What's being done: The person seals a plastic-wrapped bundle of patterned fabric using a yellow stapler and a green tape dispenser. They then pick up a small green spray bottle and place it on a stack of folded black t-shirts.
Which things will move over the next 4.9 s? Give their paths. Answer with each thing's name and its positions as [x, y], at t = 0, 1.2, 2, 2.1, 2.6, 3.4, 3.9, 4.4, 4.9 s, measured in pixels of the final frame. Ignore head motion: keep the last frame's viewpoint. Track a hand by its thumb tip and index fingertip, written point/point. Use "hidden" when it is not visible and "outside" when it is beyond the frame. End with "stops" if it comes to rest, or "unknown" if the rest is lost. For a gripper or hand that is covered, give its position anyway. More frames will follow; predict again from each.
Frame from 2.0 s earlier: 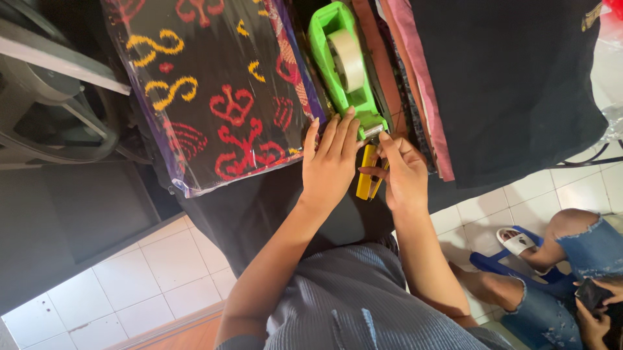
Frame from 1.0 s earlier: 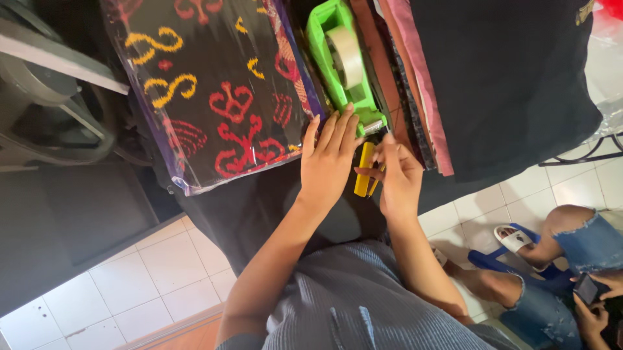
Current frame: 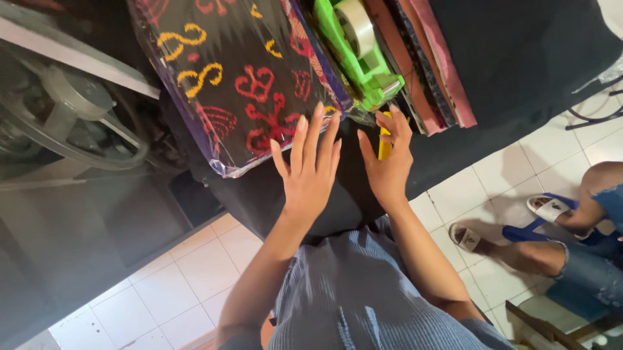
plastic-wrapped patterned fabric bundle: [238, 70] [234, 74] [244, 76] [244, 78] stops
yellow stapler: [386, 138] [411, 140] stops
left hand: [335, 140]/[331, 115] [338, 118]/[323, 85] [331, 127]/[322, 100] [325, 133]/[315, 110] [342, 132]/[302, 97] [337, 125]/[328, 89] [334, 129]/[325, 95] stops
right hand: [360, 134]/[395, 107] [332, 142]/[378, 117] [330, 142]/[373, 117] [332, 142]/[374, 117] [320, 174]/[367, 132] [342, 168]/[342, 158] [348, 143]/[342, 140] [342, 136]/[340, 136] [341, 132]/[340, 134]

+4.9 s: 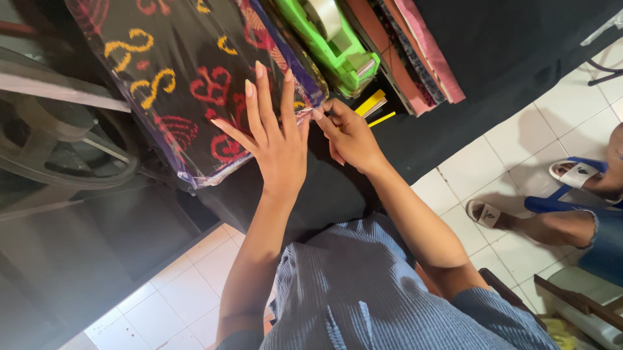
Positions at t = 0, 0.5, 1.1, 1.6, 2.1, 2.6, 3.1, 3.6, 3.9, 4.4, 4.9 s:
left hand: [308, 112]/[287, 75] [307, 109]/[284, 75] [304, 109]/[282, 78] [300, 112]/[284, 78] [306, 110]/[280, 77] [304, 111]/[281, 78] [303, 112]/[281, 79] [296, 115]/[279, 81] [296, 114]/[277, 80] [299, 119]/[275, 77] [297, 124]/[276, 76]
right hand: [316, 115]/[317, 117] [311, 110]/[320, 117] [319, 116]/[330, 111] [315, 112]/[326, 110] [316, 117]/[315, 126] [317, 121]/[315, 126] [314, 118]/[316, 124] [315, 114]/[327, 95] [314, 116]/[322, 100] [313, 114]/[322, 105] [311, 115]/[322, 109]

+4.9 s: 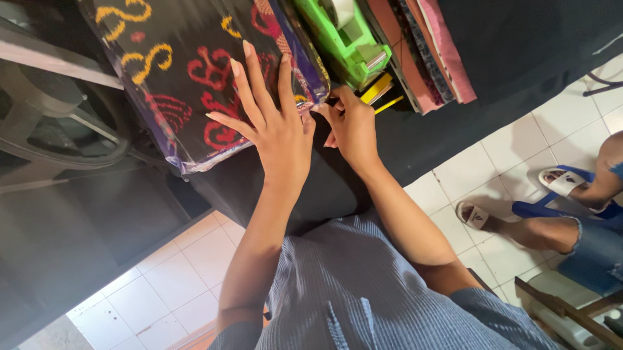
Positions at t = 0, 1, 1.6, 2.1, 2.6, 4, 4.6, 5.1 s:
plastic-wrapped patterned fabric bundle: [196, 54] [200, 54] [207, 53] [211, 53] [216, 54] [186, 49] outside outside
left hand: [301, 114]/[284, 61] [293, 106]/[286, 59] [308, 102]/[286, 63] [311, 103]/[286, 58] [307, 99]/[285, 61] [224, 165]/[129, 150] [159, 76]/[97, 59] [162, 58]/[122, 41]
right hand: [316, 105]/[327, 100] [315, 107]/[329, 96] [314, 109]/[328, 95] [317, 114]/[328, 97] [316, 107]/[336, 100] [269, 133]/[253, 77] [173, 33]/outside outside

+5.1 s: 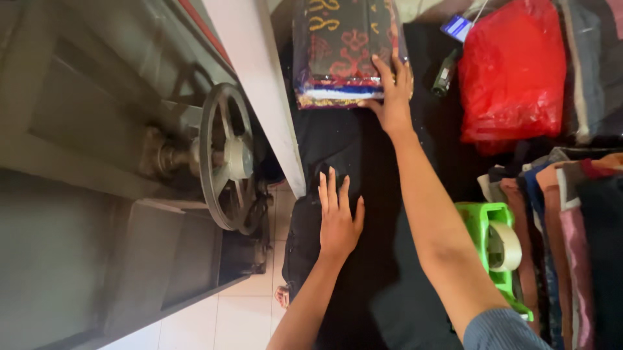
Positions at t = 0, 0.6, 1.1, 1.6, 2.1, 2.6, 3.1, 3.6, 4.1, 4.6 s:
plastic-wrapped patterned fabric bundle: [349, 41] [337, 52] stops
green tape dispenser: [494, 255] [494, 255] [494, 255] [477, 228] [449, 89] [432, 85] [422, 78] [429, 70] [446, 112] [446, 112]
small green spray bottle: [445, 74] [445, 74] hidden hidden hidden hidden [437, 42] [480, 40] [427, 221] [439, 299]
left hand: [360, 200]/[345, 178] [354, 204]/[345, 182] [362, 242]/[352, 221] [411, 270]/[409, 248] [409, 259]/[410, 241] [415, 179]/[407, 147] [426, 126]/[398, 95] [431, 124]/[401, 93] [401, 190]/[396, 167] [390, 262]/[384, 241]
right hand: [362, 107]/[376, 59] [358, 204]/[362, 183] [493, 305]/[551, 301] [465, 289]/[500, 283] [428, 134]/[462, 123] [465, 102]/[466, 90] [438, 72]/[429, 44] [462, 47]/[479, 35] [421, 236]/[434, 223] [442, 319]/[437, 289]

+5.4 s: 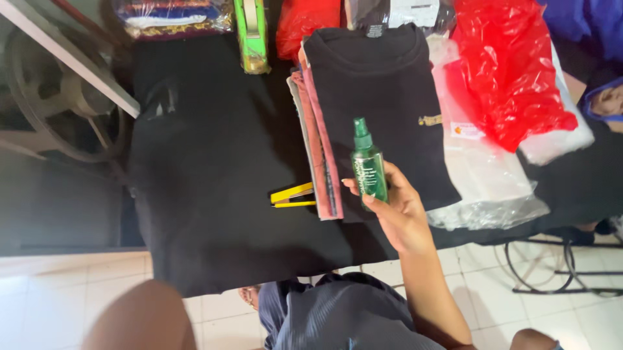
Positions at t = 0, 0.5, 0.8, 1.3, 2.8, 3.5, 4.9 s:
small green spray bottle: [369, 169] [381, 172] [371, 179] [360, 190] [406, 105] [397, 74] [298, 171]
left hand: [191, 179]/[163, 157] [189, 173]/[170, 154] [178, 159]/[162, 140] [183, 158]/[172, 140] [354, 193]/[327, 165] [354, 195]/[321, 167] [254, 193]/[267, 179]
right hand: [365, 199]/[368, 162] [387, 201]/[381, 164] [376, 210]/[370, 174] [357, 221]/[359, 178] [386, 116]/[393, 74] [383, 83]/[384, 57] [296, 163]/[290, 170]

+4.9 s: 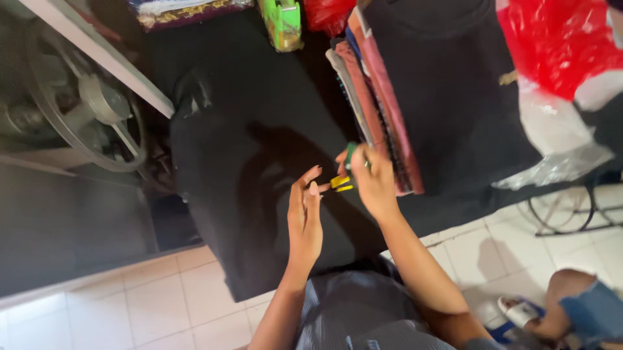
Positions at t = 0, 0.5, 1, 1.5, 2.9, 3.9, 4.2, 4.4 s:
small green spray bottle: [351, 157] [361, 123] [357, 140] [376, 159] [434, 245] [509, 205] [546, 162] [539, 152]
left hand: [312, 188]/[318, 170] [307, 189]/[314, 183] [315, 199]/[323, 191] [317, 203]/[325, 195] [386, 235]/[389, 226] [484, 219]/[492, 206] [533, 183]/[544, 170] [545, 148]/[549, 130]
right hand: [349, 149]/[341, 158] [350, 105]/[360, 120] [346, 120]/[354, 141] [363, 138]/[373, 165] [473, 216]/[442, 232] [536, 169]/[505, 190] [548, 123]/[530, 153] [526, 112]/[523, 140]

